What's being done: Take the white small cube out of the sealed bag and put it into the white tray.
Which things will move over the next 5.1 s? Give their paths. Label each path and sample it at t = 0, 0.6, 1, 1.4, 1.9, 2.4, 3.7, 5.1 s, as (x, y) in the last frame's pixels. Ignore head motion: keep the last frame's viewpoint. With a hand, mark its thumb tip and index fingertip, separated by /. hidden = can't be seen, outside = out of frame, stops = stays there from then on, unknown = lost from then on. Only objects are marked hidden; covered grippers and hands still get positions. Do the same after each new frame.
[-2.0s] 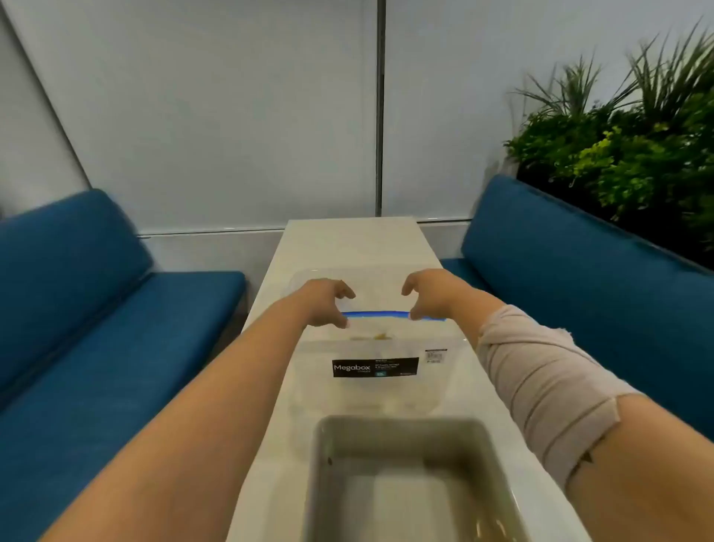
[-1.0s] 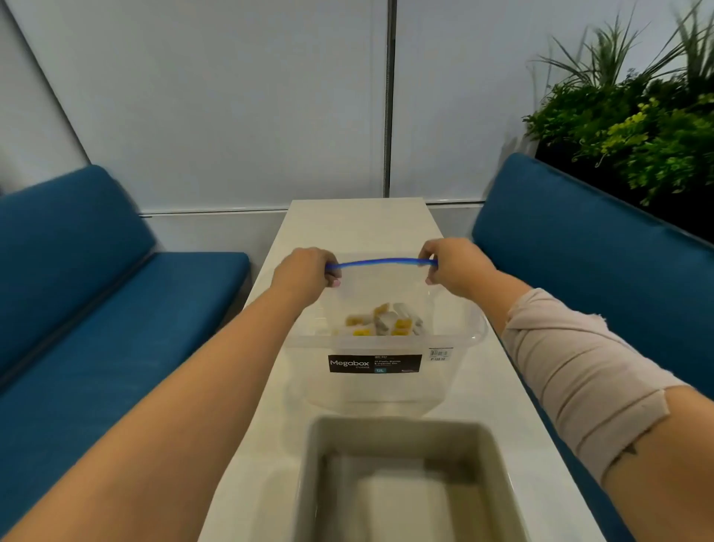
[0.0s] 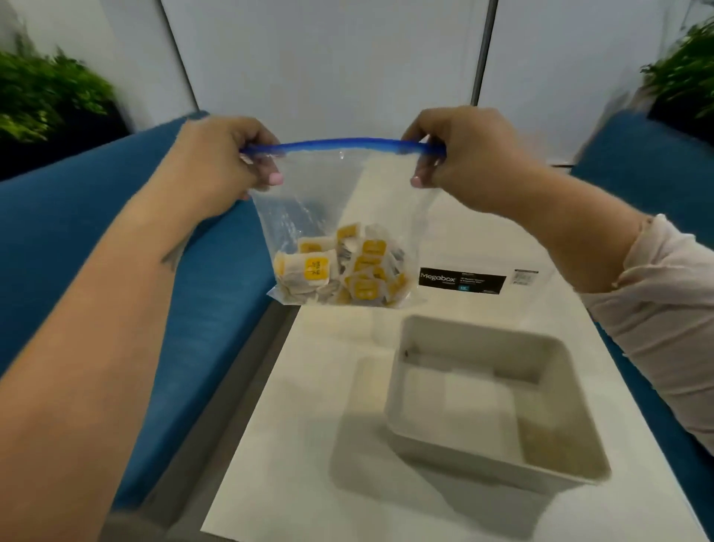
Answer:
clear zip bag with blue seal: (343, 226) (312, 355) (315, 352) (327, 360) (323, 348) (314, 346) (317, 350) (319, 359)
left hand: (283, 174)/(282, 156) (275, 313)/(278, 303) (304, 309)/(309, 269) (404, 311)/(402, 303) (349, 293)/(342, 293) (261, 289)/(257, 288) (350, 288)/(359, 277) (311, 310)/(321, 304)
right hand: (416, 172)/(401, 147) (371, 326)/(363, 311) (380, 326)/(391, 317) (395, 319)/(395, 318) (396, 313)/(396, 316) (393, 314)/(394, 318) (352, 295)/(382, 279) (354, 323)/(342, 311)

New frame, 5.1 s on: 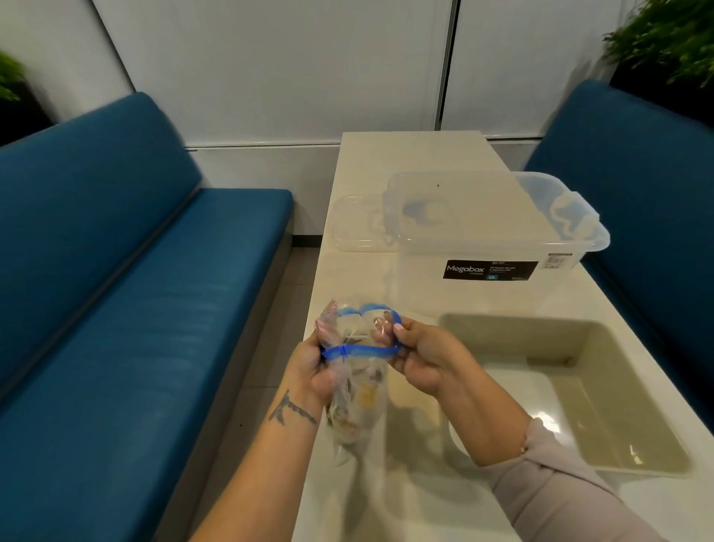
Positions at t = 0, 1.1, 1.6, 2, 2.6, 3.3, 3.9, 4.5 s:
clear zip bag with blue seal: (358, 378) (352, 351) (344, 371) (352, 372) (354, 376) (350, 387) stops
left hand: (334, 321)/(347, 313) (307, 310)/(304, 325) (355, 306)/(335, 280) (358, 287)/(361, 309) (331, 314)/(342, 321) (316, 335)/(318, 330) (334, 376)/(336, 309) (334, 315)/(331, 326)
right hand: (391, 331)/(378, 321) (388, 265)/(392, 279) (375, 308)/(378, 294) (384, 305)/(375, 310) (381, 325)/(375, 309) (377, 326)/(380, 312) (382, 342)/(352, 322) (365, 315)/(366, 320)

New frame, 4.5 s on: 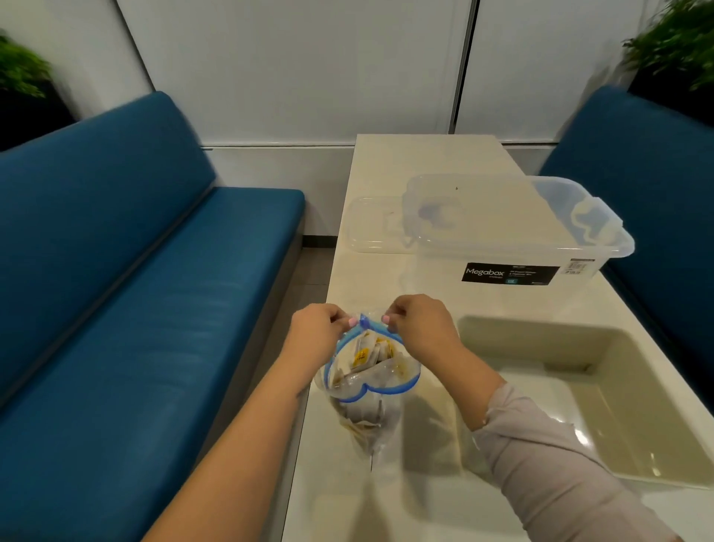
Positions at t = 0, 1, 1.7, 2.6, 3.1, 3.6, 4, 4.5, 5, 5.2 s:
clear zip bag with blue seal: (369, 383) (360, 358) (368, 365) (360, 371) (356, 371) (352, 389) (353, 395) (354, 401) (356, 408) (358, 411)
left hand: (354, 314)/(351, 325) (332, 361)/(336, 343) (376, 322)/(371, 293) (330, 325)/(349, 327) (323, 344)/(337, 336) (327, 362)/(331, 365) (341, 340)/(343, 358) (341, 349)/(345, 357) (338, 372)/(335, 356) (347, 376)/(346, 369)
right hand: (385, 315)/(386, 320) (361, 325)/(395, 307) (395, 311)/(391, 325) (390, 327)/(400, 336) (398, 337)/(394, 350) (383, 348)/(373, 352) (387, 330)/(383, 347) (394, 347)/(387, 359) (383, 370)/(395, 350) (395, 389)/(387, 373)

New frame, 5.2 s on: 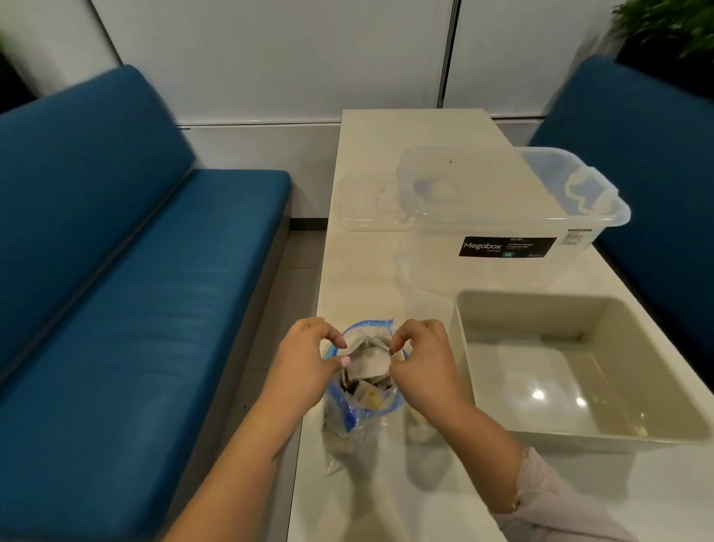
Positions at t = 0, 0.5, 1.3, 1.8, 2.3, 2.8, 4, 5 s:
clear zip bag with blue seal: (361, 389) (367, 394) (404, 396) (413, 398) (434, 383) stops
small white tea bag: hidden hidden hidden hidden (405, 319) (366, 317) (400, 285) (451, 296)
small white tea bag: hidden hidden hidden hidden hidden hidden (478, 289) (470, 323)
left hand: (348, 355)/(347, 348) (342, 376)/(348, 328) (371, 382)/(372, 329) (378, 368)/(371, 328) (369, 286)/(394, 297) (352, 318)/(363, 312) (389, 285)/(392, 283) (439, 294)/(437, 291)
right hand: (398, 365)/(389, 350) (403, 367)/(390, 344) (420, 346)/(414, 335) (406, 327)/(402, 329) (409, 297)/(408, 299) (389, 317)/(381, 308) (491, 276)/(493, 276) (485, 312)/(488, 309)

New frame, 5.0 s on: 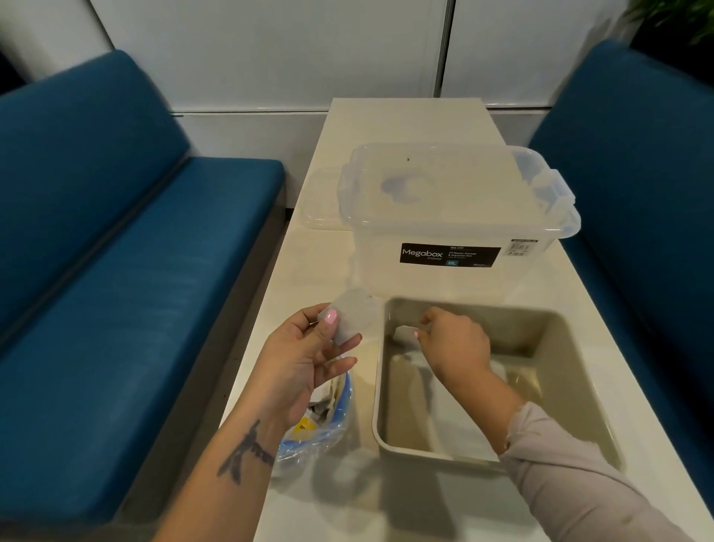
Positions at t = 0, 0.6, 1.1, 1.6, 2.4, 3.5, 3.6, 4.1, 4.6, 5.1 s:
small white tea bag: (353, 312) (358, 319) (364, 317) (424, 285) (436, 336) stops
left hand: (336, 309)/(341, 305) (340, 315)/(347, 311) (346, 314)/(351, 311) (411, 285)/(403, 283) (408, 314)/(399, 318) (418, 315)/(407, 297) (418, 316)/(405, 296) (416, 318)/(401, 297) (417, 319)/(401, 297) (381, 286)/(382, 279)
right hand: (418, 325)/(426, 320) (415, 351)/(404, 341) (408, 354)/(396, 338) (449, 265)/(442, 283) (449, 319)/(443, 320) (444, 320)/(438, 323) (444, 319)/(437, 321) (448, 319)/(442, 324) (445, 320)/(442, 316) (432, 306)/(433, 299)

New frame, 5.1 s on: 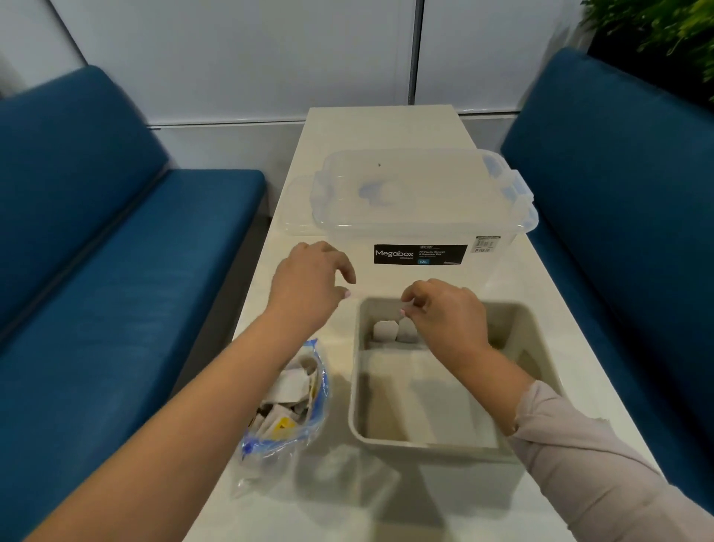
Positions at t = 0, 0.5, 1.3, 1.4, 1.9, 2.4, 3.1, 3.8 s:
small white tea bag: hidden hidden (277, 343) (288, 323) (394, 297) (445, 331) (438, 333) (438, 332)
left hand: (353, 286)/(354, 279) (259, 370)/(262, 332) (265, 310)/(278, 304) (274, 300)/(300, 307) (382, 309)/(383, 304) (386, 337)/(392, 305) (391, 343)/(394, 311) (387, 341)/(391, 312)
right hand: (403, 303)/(405, 296) (282, 383)/(272, 368) (285, 317)/(268, 317) (299, 304)/(283, 303) (405, 280)/(403, 274) (452, 310)/(447, 310) (453, 316)/(445, 319) (452, 315)/(445, 317)

